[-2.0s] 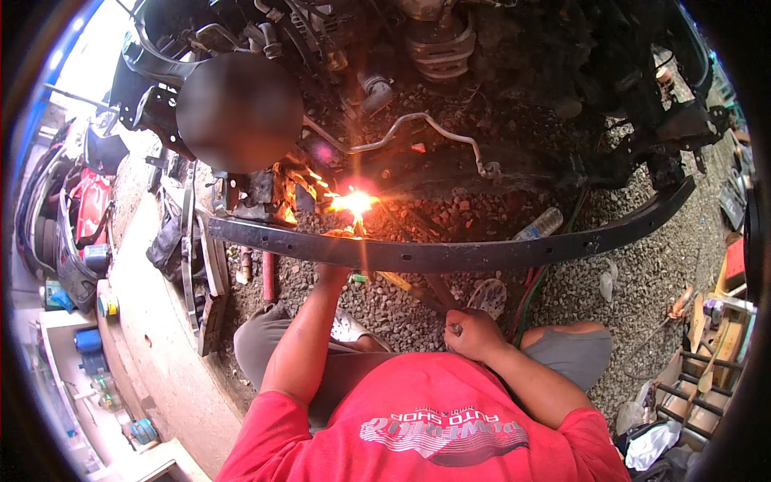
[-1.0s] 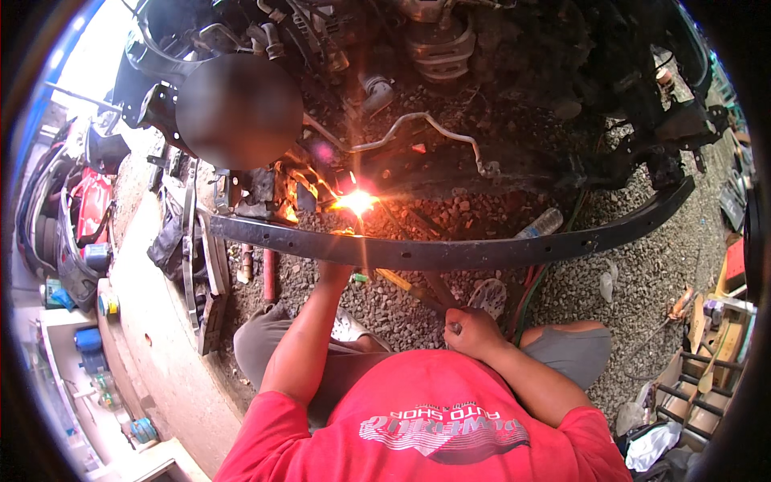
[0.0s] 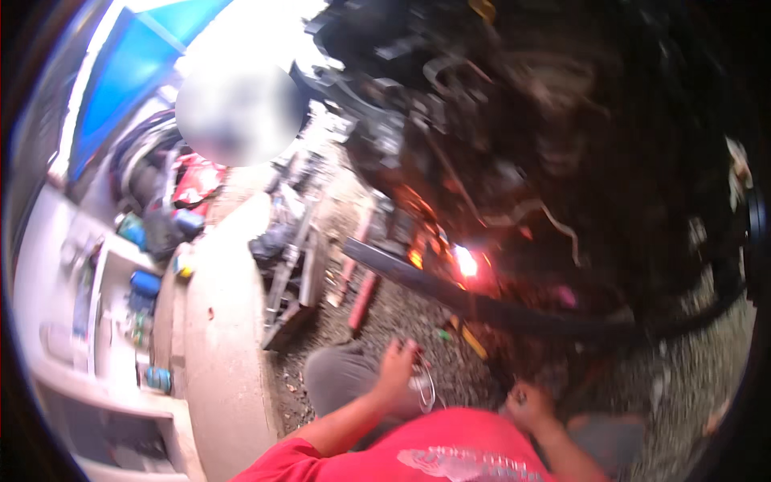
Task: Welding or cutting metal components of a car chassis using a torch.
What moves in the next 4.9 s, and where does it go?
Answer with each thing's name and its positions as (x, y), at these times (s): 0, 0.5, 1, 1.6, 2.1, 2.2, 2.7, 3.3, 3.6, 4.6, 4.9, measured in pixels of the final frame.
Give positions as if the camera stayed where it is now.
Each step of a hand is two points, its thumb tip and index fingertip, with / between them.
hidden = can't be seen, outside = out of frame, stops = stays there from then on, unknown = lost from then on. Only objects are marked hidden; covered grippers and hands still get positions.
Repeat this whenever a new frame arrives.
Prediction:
left hand: (416, 344)/(414, 345) (415, 336)/(413, 328) (424, 311)/(424, 313) (412, 320)/(412, 325) (402, 310)/(400, 320) (401, 312)/(401, 320) (401, 305)/(395, 314) stops

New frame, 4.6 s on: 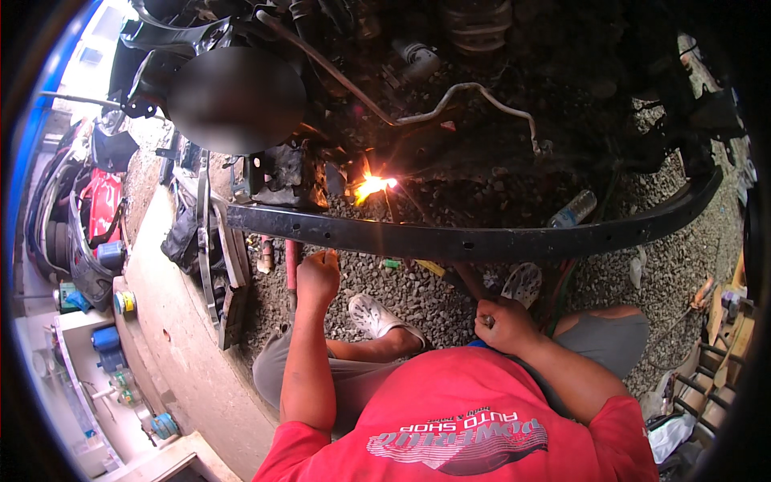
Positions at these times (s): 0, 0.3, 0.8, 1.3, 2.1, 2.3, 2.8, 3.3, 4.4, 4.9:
left hand: (333, 249)/(333, 261) (333, 248)/(334, 261) (335, 248)/(334, 258) (335, 247)/(335, 254) (338, 244)/(335, 252) (338, 245)/(334, 253) (336, 248)/(335, 244) stops

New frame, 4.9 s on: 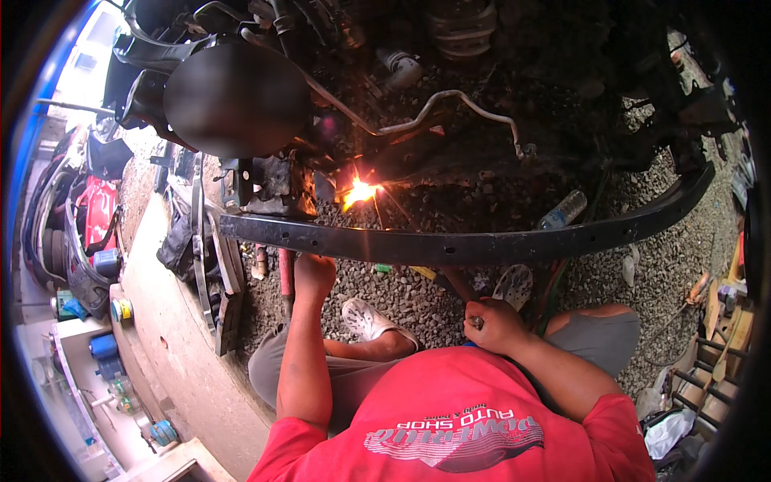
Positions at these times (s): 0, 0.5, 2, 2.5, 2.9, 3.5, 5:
left hand: (327, 244)/(323, 249) (330, 248)/(327, 244) (329, 247)/(330, 241) (336, 246)/(336, 241) (336, 245)/(336, 242) (341, 243)/(337, 241) (344, 238)/(344, 233)

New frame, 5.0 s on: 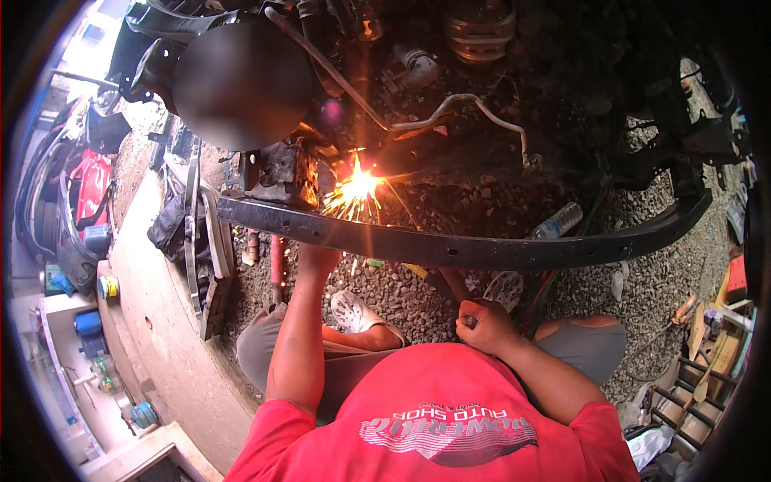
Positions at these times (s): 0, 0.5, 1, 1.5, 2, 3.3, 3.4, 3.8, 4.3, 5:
left hand: (338, 231)/(339, 225) (332, 235)/(332, 233) (325, 232)/(321, 223) (316, 241)/(316, 237) (333, 271)/(334, 261) (325, 252)/(331, 255) (327, 250)/(332, 253) stops

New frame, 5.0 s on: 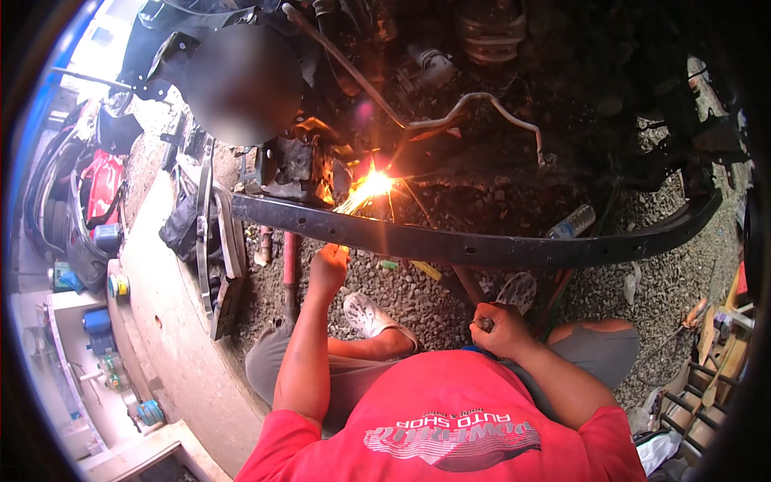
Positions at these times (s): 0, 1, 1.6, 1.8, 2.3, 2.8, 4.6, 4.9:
gas welding torch: (464, 277) (463, 278) (471, 264) (479, 262) (468, 275) (467, 286) stops
thin filler rod: (353, 211) (350, 213) (346, 227) (365, 225) (360, 238) (355, 225) (350, 217) (350, 216)
left hand: (343, 247)/(345, 259) (344, 247)/(345, 258) (354, 242)/(350, 252) (370, 248)/(370, 247) (356, 279)/(361, 274) (344, 265)/(343, 270) (344, 258)/(340, 257) (342, 257)/(341, 260)
right hand: (472, 329)/(480, 322) (472, 328)/(480, 323) (483, 324)/(491, 326) (488, 324)/(497, 329) (477, 336)/(484, 333) (473, 333)/(481, 328) stops

